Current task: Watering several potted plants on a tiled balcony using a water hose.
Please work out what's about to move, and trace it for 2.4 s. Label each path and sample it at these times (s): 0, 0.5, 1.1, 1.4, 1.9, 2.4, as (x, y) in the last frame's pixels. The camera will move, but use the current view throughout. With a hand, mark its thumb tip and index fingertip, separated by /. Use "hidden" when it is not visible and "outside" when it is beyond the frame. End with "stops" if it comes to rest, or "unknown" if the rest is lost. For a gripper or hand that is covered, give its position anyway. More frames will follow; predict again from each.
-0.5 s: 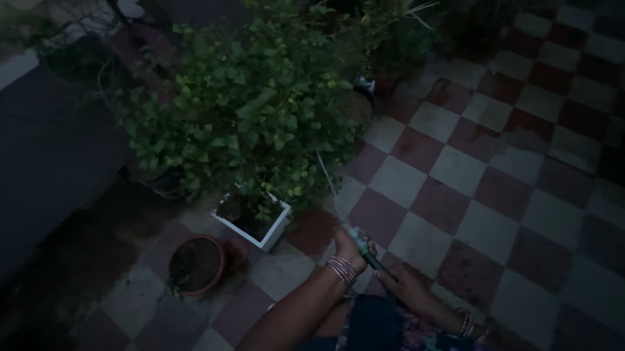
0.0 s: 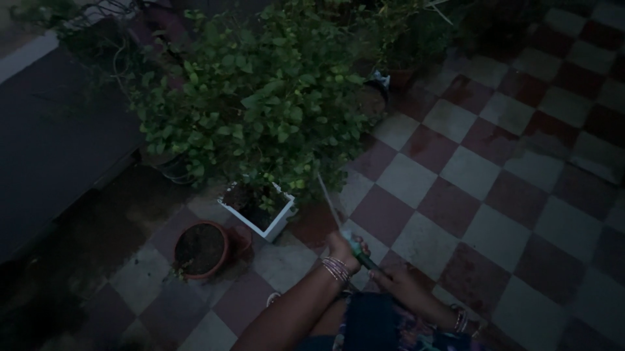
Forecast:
green water hose with spray nozzle: (361, 255) (346, 258) (358, 249) (332, 256) (317, 252) (289, 253)
left hand: (333, 224)/(353, 234) (326, 238)/(338, 238) (337, 223)/(352, 230) (312, 234)/(322, 237) (299, 226)/(310, 231) (265, 227)/(278, 231)
right hand: (372, 273)/(381, 290) (357, 278)/(370, 292) (369, 270)/(383, 290) (345, 276)/(358, 291) (326, 274)/(342, 291) (298, 269)/(311, 284)

